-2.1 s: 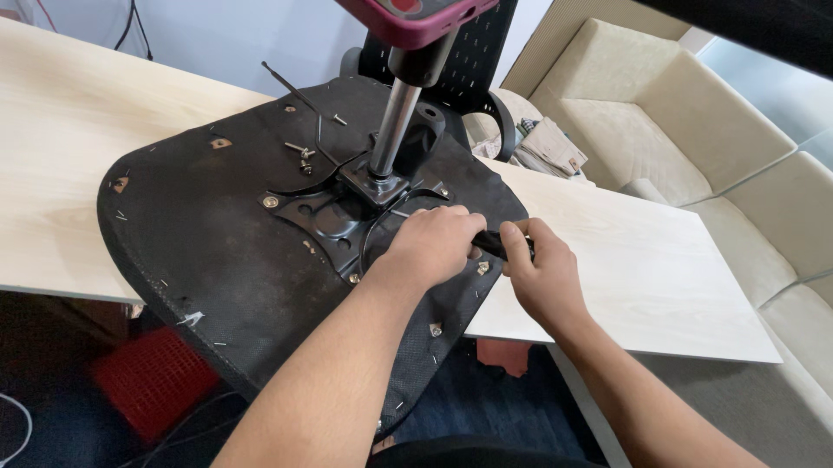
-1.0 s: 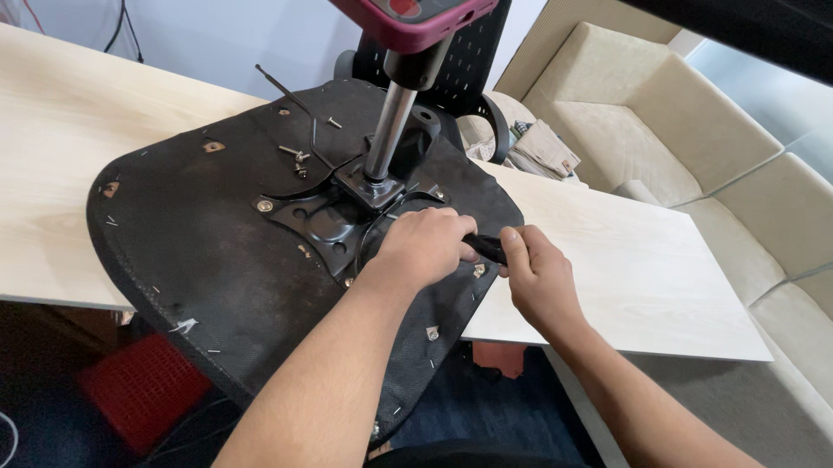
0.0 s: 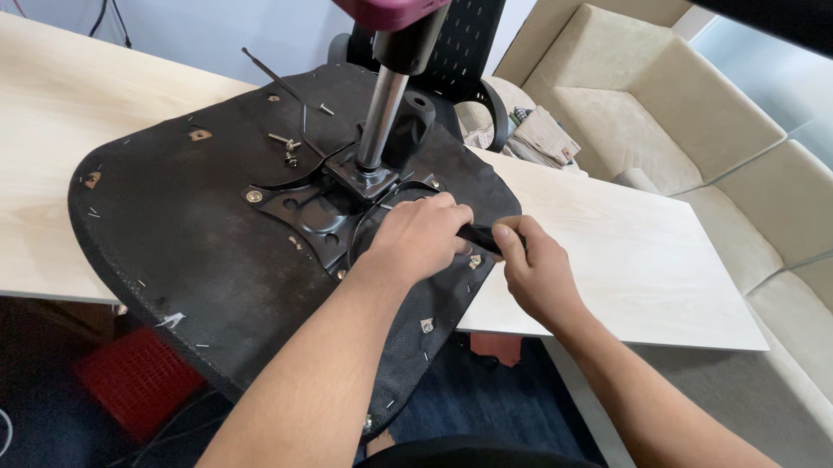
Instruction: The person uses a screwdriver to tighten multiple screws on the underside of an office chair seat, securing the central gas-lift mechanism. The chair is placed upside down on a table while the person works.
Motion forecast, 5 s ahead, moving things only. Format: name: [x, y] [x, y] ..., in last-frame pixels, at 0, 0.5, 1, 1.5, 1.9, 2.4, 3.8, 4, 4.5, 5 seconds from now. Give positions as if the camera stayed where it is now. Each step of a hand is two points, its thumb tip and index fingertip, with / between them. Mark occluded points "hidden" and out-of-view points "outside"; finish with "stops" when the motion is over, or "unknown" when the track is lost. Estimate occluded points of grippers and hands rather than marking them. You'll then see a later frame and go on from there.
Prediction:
right hand: [500, 232]/[498, 233] [500, 240]/[499, 227] [493, 251]/[494, 222] [486, 258]/[490, 231] [483, 247]/[485, 237] [493, 242]/[500, 231] [500, 228]/[491, 253] [476, 268]/[486, 241] [498, 239]/[483, 254] [496, 235]/[498, 227]

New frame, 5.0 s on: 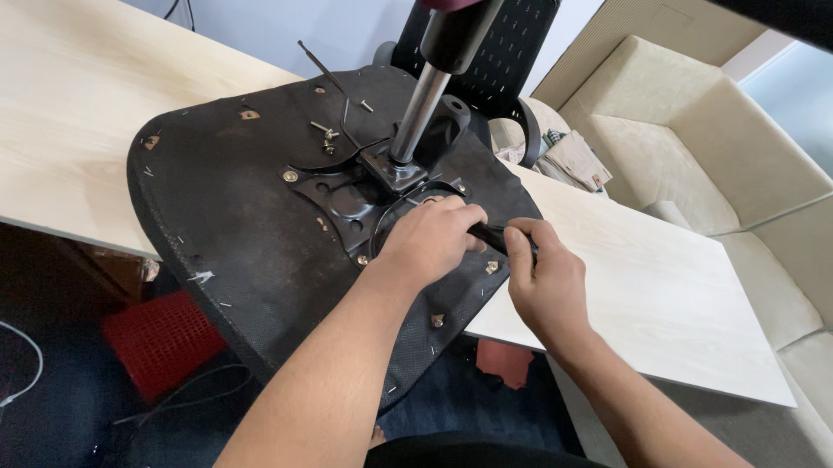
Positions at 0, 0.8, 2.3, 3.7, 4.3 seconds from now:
black-handled screwdriver: [476, 229] [475, 222] [483, 245] [492, 244] [489, 240]
left hand: [479, 247]/[477, 222] [477, 234]/[470, 217] [481, 236]/[464, 232] [481, 240]/[485, 239] [477, 241]/[482, 238]
right hand: [510, 234]/[512, 227] [496, 236]/[513, 219] [529, 249]/[512, 275] [515, 248]/[504, 253] [522, 244]/[514, 261]

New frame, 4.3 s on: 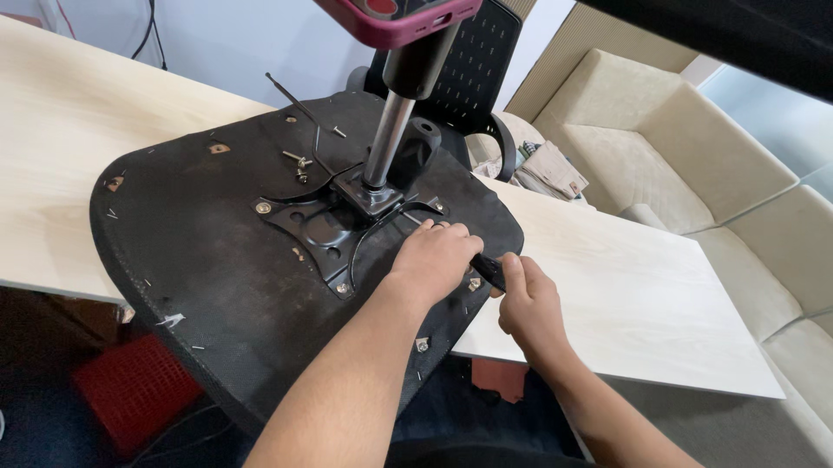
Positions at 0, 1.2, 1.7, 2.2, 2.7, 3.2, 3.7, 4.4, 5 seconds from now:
black-handled screwdriver: [475, 259] [473, 259] [472, 256] [472, 252] [471, 245] [475, 243] [474, 242] [473, 247] [474, 255]
left hand: [463, 261]/[467, 258] [460, 257]/[464, 250] [461, 253]/[466, 250] [459, 255]/[466, 249] [459, 252]/[466, 246] [467, 250]/[472, 244] [476, 256]/[470, 241] [476, 263]/[472, 241] [474, 271]/[473, 252]
right hand: [507, 261]/[501, 278] [483, 269]/[480, 257] [496, 259]/[486, 258] [489, 266]/[495, 248] [490, 271]/[498, 243] [506, 241]/[498, 252] [496, 259]/[504, 238] [496, 265]/[503, 251] [496, 269]/[499, 254]

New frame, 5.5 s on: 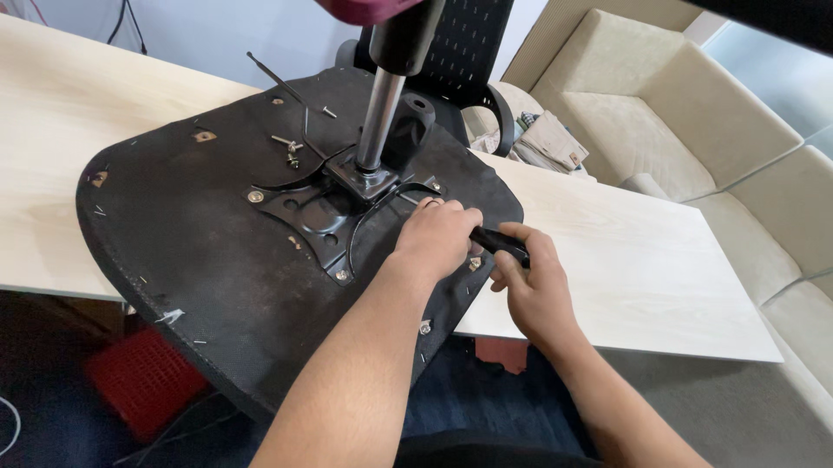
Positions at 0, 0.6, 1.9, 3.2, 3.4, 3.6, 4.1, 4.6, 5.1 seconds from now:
black-handled screwdriver: [475, 234] [472, 227] [472, 228] [474, 237] [480, 238] [473, 241] [453, 264] [456, 276] [456, 285]
left hand: [476, 249]/[471, 233] [481, 243]/[471, 226] [488, 246]/[473, 225] [493, 236]/[471, 230] [488, 240]/[468, 230] [487, 242]/[469, 230] [465, 257]/[457, 240] [258, 221]/[259, 199] [231, 236]/[216, 205]
right hand: [500, 252]/[502, 229] [503, 244]/[503, 226] [509, 238]/[507, 234] [508, 237]/[502, 250] [495, 253]/[499, 244] [489, 260]/[493, 243] [469, 266]/[460, 272] [443, 327]/[443, 319] [434, 331]/[431, 322]

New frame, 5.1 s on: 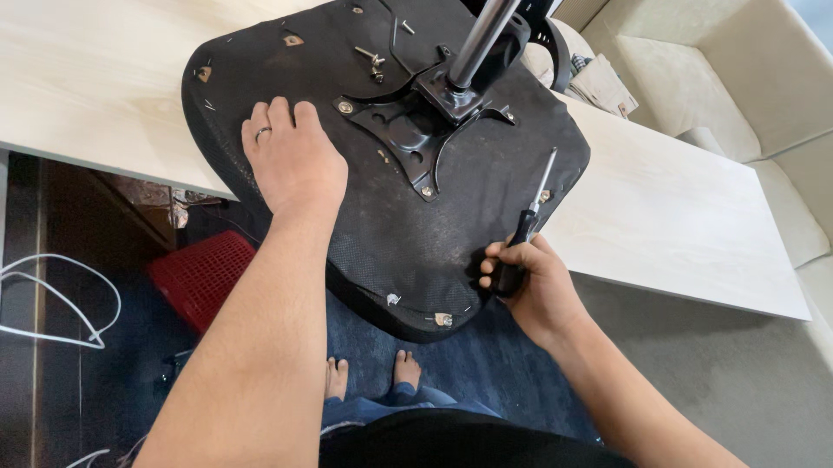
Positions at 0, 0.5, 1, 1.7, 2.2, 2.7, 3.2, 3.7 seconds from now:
black-handled screwdriver: [532, 211] [533, 205] [515, 190] [505, 186] [505, 184] [496, 183] [507, 192] [519, 211]
left hand: [313, 141]/[299, 109] [311, 135]/[281, 116] [341, 154]/[324, 131] [346, 144]/[323, 113] [349, 135]/[325, 101] [357, 127]/[338, 102] [353, 140]/[331, 101] [325, 103]/[288, 67]
right hand: [505, 252]/[502, 243] [509, 247]/[508, 246] [503, 235]/[504, 228] [508, 223]/[503, 222] [509, 221]/[504, 219] [494, 216]/[496, 216] [497, 224]/[505, 226] [492, 248]/[512, 242]

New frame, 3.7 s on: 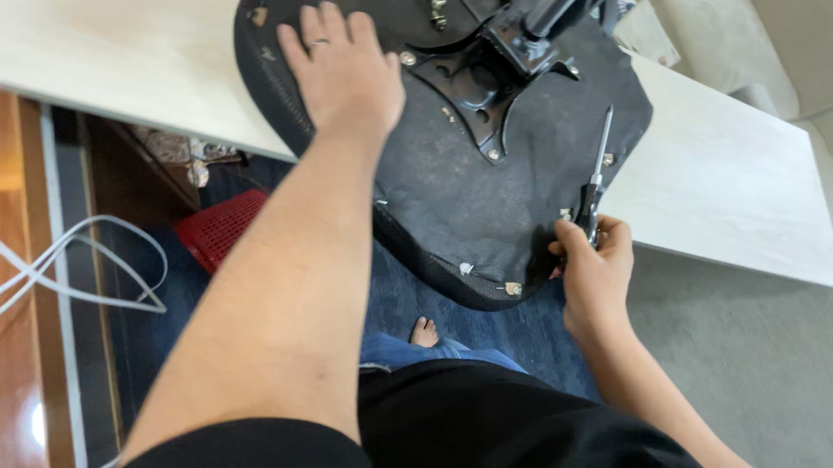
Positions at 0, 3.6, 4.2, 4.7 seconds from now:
black-handled screwdriver: [594, 183] [610, 139] [615, 144] [627, 118]
black office chair seat with gas lift: [453, 110] [478, 91] [468, 70] [494, 74]
left hand: [389, 55]/[350, 11] [309, 44]/[305, 47] [331, 100]/[297, 82] [397, 123]/[370, 88]
right hand: [562, 221]/[580, 216] [582, 186]/[611, 180] [593, 187]/[623, 176] [601, 165]/[626, 158]

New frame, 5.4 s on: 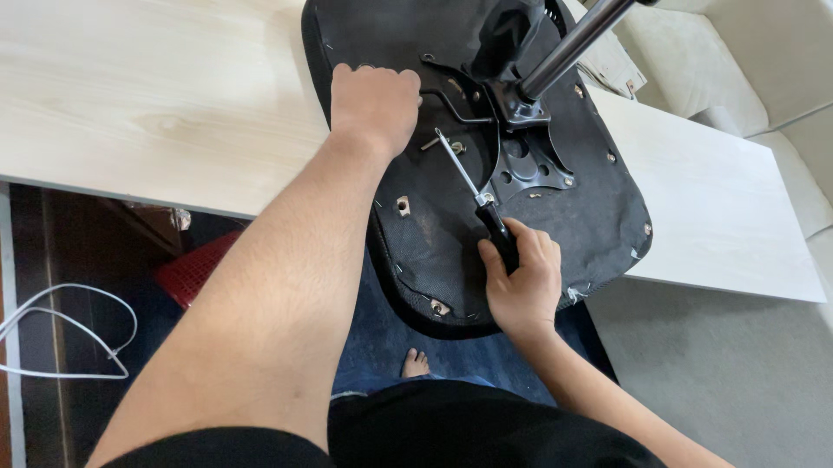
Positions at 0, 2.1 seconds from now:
black-handled screwdriver: [482, 202] [476, 219]
black office chair seat with gas lift: [479, 140] [520, 157]
right hand: [485, 244]/[504, 222] [495, 262]/[506, 232]

